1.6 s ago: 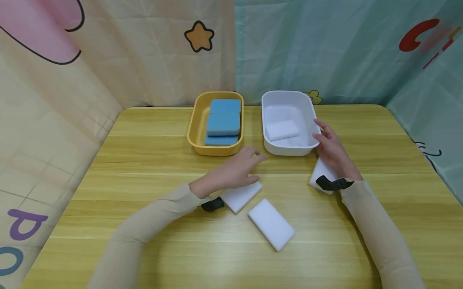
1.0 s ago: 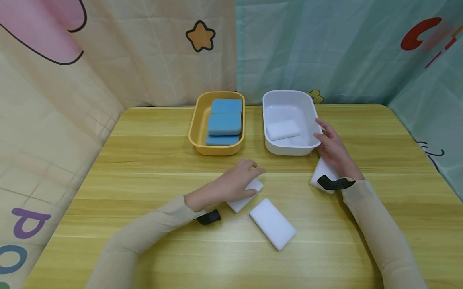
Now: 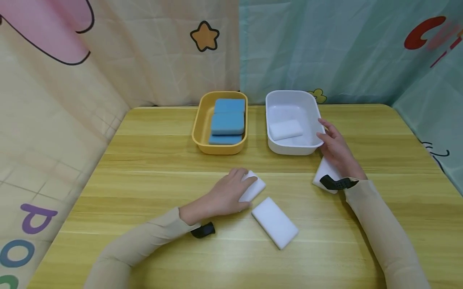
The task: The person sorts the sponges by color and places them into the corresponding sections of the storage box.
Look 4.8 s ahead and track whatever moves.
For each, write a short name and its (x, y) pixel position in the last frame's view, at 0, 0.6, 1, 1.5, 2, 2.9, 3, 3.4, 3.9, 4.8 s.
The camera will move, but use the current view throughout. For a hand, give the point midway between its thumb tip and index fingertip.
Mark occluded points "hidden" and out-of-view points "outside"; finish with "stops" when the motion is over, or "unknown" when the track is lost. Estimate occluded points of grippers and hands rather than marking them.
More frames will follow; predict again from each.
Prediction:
white rectangular sponge: (251, 188) (251, 188) (252, 188) (253, 188) (254, 184) (260, 177) (261, 176) (265, 169) (270, 158) (276, 145)
left hand: (253, 192) (252, 193) (251, 192) (252, 191) (253, 188) (260, 181) (261, 180) (265, 172) (269, 162) (276, 148)

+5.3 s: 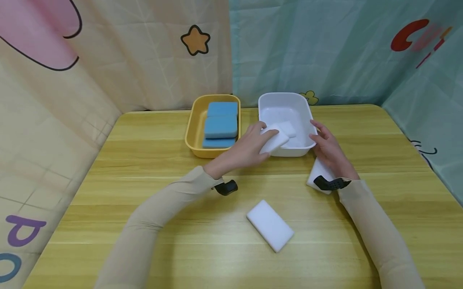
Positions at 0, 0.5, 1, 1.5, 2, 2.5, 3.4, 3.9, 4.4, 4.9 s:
white rectangular sponge: (274, 140) (279, 134) (281, 131) (284, 127) (285, 124) (285, 124) (288, 121) (288, 119) (283, 125) (283, 125)
left hand: (273, 142) (278, 136) (280, 134) (283, 130) (284, 128) (284, 127) (286, 123) stops

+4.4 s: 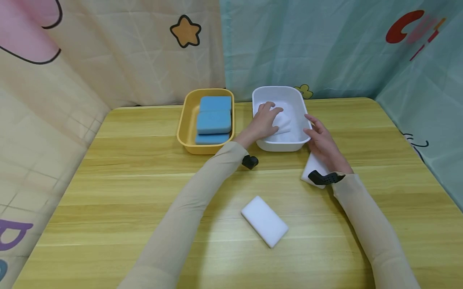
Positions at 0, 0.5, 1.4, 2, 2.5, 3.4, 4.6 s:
left hand: (280, 117) (281, 117) (280, 126) (276, 131) (277, 141) (271, 161) (265, 206)

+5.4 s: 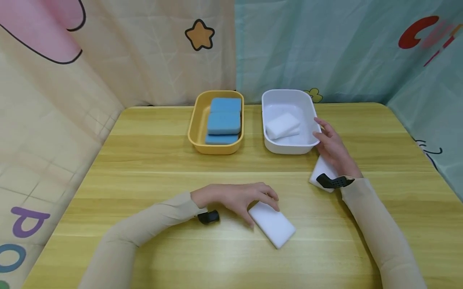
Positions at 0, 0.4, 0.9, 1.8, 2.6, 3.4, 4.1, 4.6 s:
white rectangular sponge: (273, 222) (273, 224) (276, 223) (278, 213) (281, 197) (284, 177) (286, 160) (287, 152)
left hand: (265, 221) (265, 222) (267, 222) (270, 211) (274, 197) (275, 179) (277, 164) (279, 155)

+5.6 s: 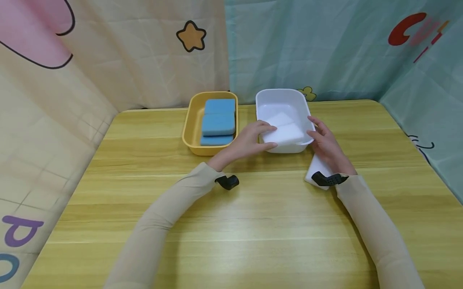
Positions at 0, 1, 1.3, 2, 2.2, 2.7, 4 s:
left hand: (276, 138) (281, 133) (281, 132) (282, 129) (281, 127) (273, 122) (261, 124)

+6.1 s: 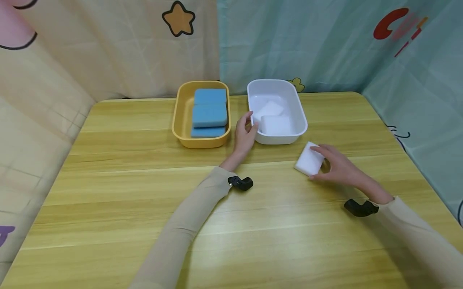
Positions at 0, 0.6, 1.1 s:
white rectangular sponge: (310, 160) (313, 158) (318, 145)
right hand: (311, 163) (315, 161) (320, 150)

